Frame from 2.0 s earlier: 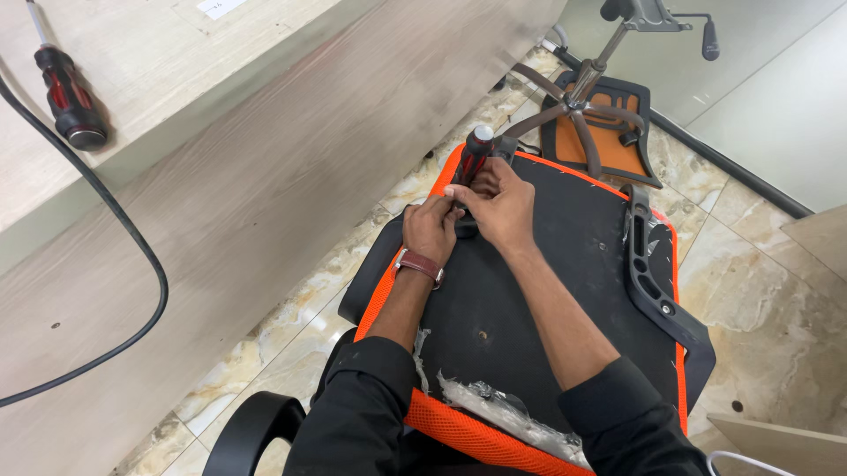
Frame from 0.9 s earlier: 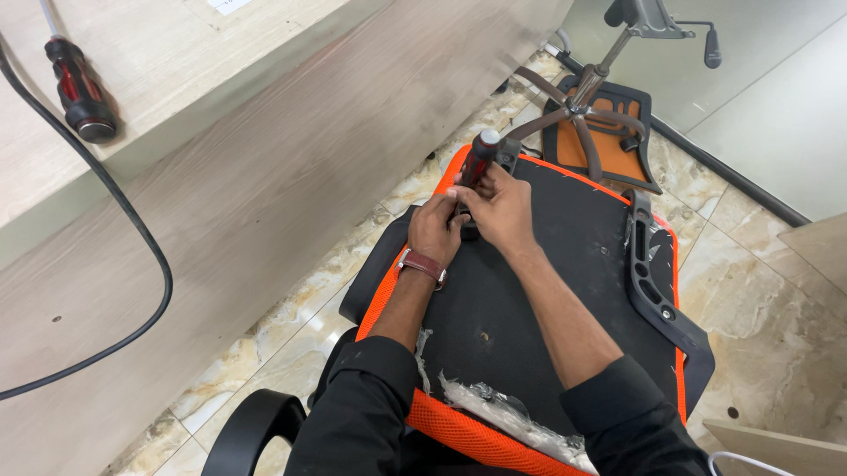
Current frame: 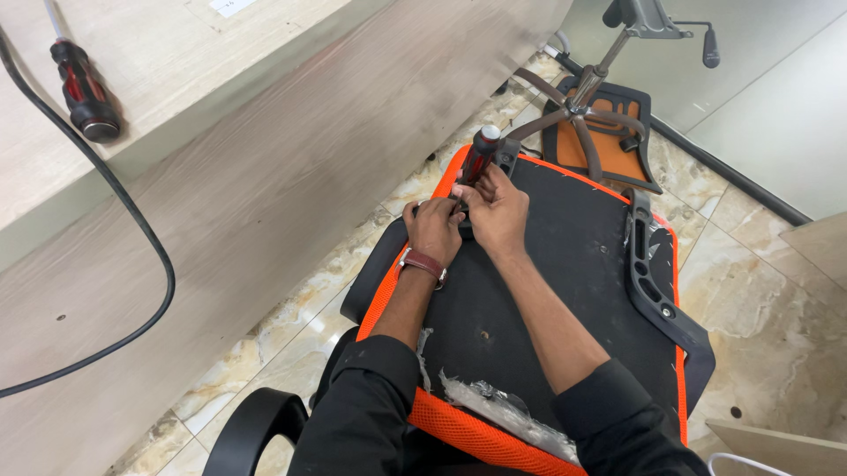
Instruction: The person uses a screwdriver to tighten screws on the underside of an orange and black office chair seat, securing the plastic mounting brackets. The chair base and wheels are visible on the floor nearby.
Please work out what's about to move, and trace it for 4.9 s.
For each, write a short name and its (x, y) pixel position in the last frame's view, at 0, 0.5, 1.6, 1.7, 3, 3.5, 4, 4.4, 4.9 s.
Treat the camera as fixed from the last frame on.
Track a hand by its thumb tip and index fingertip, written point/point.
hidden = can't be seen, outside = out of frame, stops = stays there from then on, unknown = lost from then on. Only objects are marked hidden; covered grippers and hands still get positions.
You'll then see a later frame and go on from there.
red and black screwdriver: (478, 157) (479, 156) (488, 160) (493, 162) (486, 152) (489, 157) (495, 159) stops
left hand: (456, 215)/(457, 211) (462, 215)/(456, 207) (461, 215)/(454, 214) (459, 215)/(455, 215) (458, 214)/(457, 206) (459, 214)/(458, 207) (465, 205)/(463, 195) (461, 204)/(466, 200) (465, 199)/(470, 175)
right hand: (459, 189)/(468, 163) (467, 184)/(469, 159) (453, 148)/(463, 159) (455, 162)/(469, 156) (470, 166)/(476, 141) (474, 173)/(483, 130) (482, 169)/(492, 147) (487, 178)/(483, 146) (481, 170)/(493, 148)

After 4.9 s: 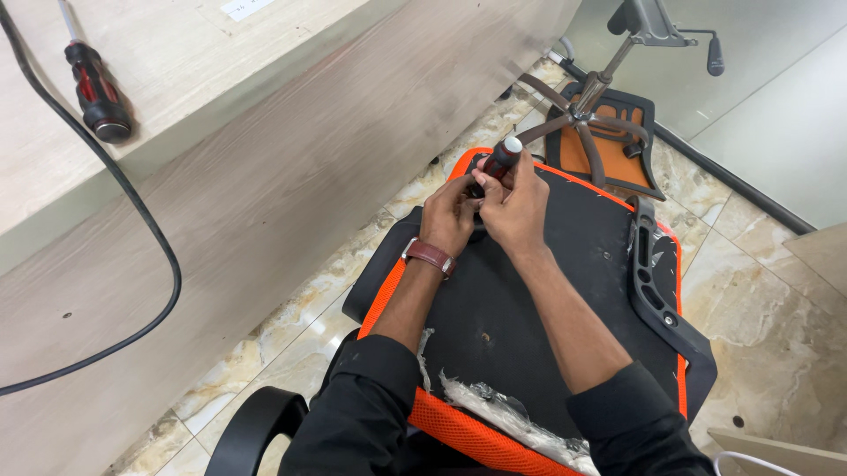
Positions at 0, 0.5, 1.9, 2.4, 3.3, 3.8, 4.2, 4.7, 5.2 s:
red and black screwdriver: (498, 164) (504, 161) (491, 170) (620, 169) (710, 304) (697, 305) (698, 303) (765, 278) (792, 301)
left hand: (467, 202)/(473, 178) (468, 212)/(470, 199) (466, 218)/(457, 219) (481, 231)/(475, 218) (631, 315)/(633, 296) (637, 316)/(636, 292) (629, 312)/(625, 283) (615, 286)/(622, 276) (634, 296)/(654, 279)
right hand: (485, 173)/(496, 152) (492, 184)/(493, 152) (475, 192)/(481, 168) (595, 175)/(616, 159) (706, 291)/(699, 294) (689, 291)/(684, 297) (692, 286)/(686, 292) (759, 270)/(770, 273) (778, 289)/(807, 294)

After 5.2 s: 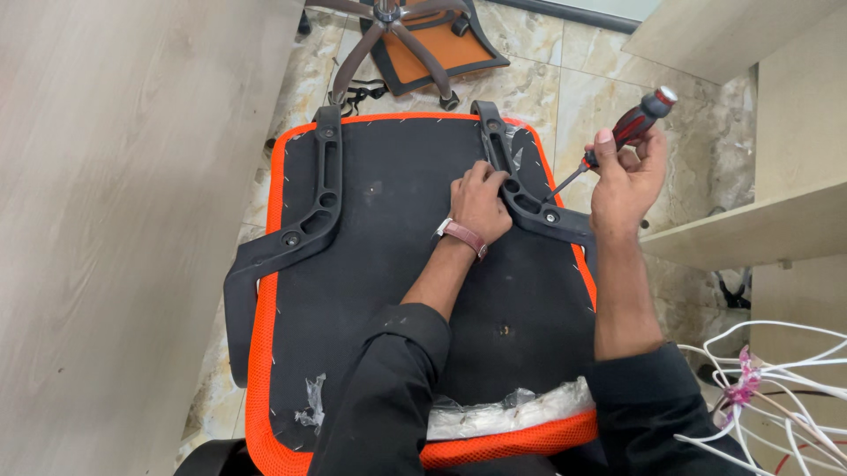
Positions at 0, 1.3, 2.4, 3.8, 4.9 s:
red and black screwdriver: (619, 136) (577, 154) (471, 109) (458, 115) (445, 109)
left hand: (498, 199)/(507, 172) (538, 219)/(533, 206) (427, 183)/(429, 176) stops
right hand: (604, 132)/(629, 122) (559, 145)/(560, 154) (451, 126)/(477, 77) (438, 97)/(441, 116) (409, 88)/(426, 112)

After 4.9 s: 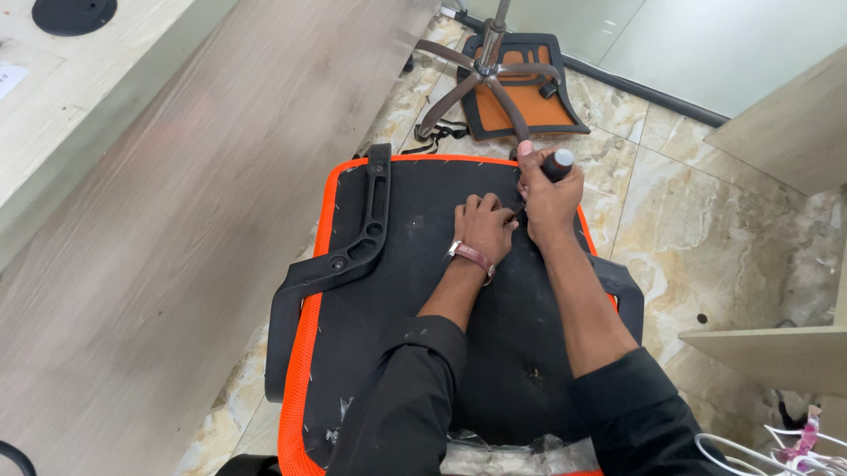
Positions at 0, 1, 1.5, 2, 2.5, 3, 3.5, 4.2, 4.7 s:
red and black screwdriver: (552, 169) (562, 163) (569, 168) (547, 167) (563, 169) (544, 172) (562, 181) (568, 175) (574, 176)
right hand: (524, 145)/(533, 167) (530, 147)/(546, 166) (552, 144)/(563, 151) (521, 176)/(532, 166) (541, 189)/(552, 159) (526, 198)/(530, 175) (530, 198)/(548, 176) (544, 199)/(555, 170) (547, 200)/(560, 172)

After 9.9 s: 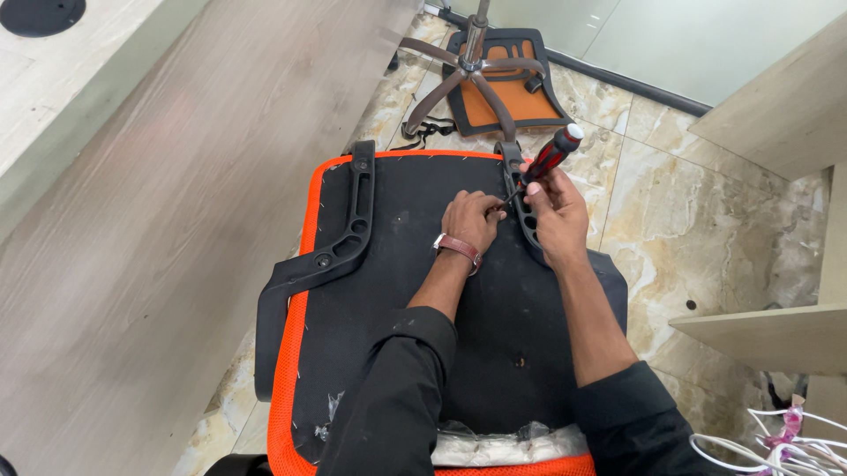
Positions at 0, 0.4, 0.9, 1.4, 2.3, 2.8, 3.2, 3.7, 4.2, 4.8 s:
red and black screwdriver: (544, 163) (551, 170) (559, 171) (554, 172) (544, 172) (557, 173) (552, 166) (554, 170) (559, 170) (550, 170)
right hand: (527, 187)/(532, 164) (528, 189)/(543, 161) (532, 192)/(548, 162) (527, 190)/(549, 160) (518, 189)/(529, 166) (524, 186)/(545, 164) (519, 184)/(536, 160) stops

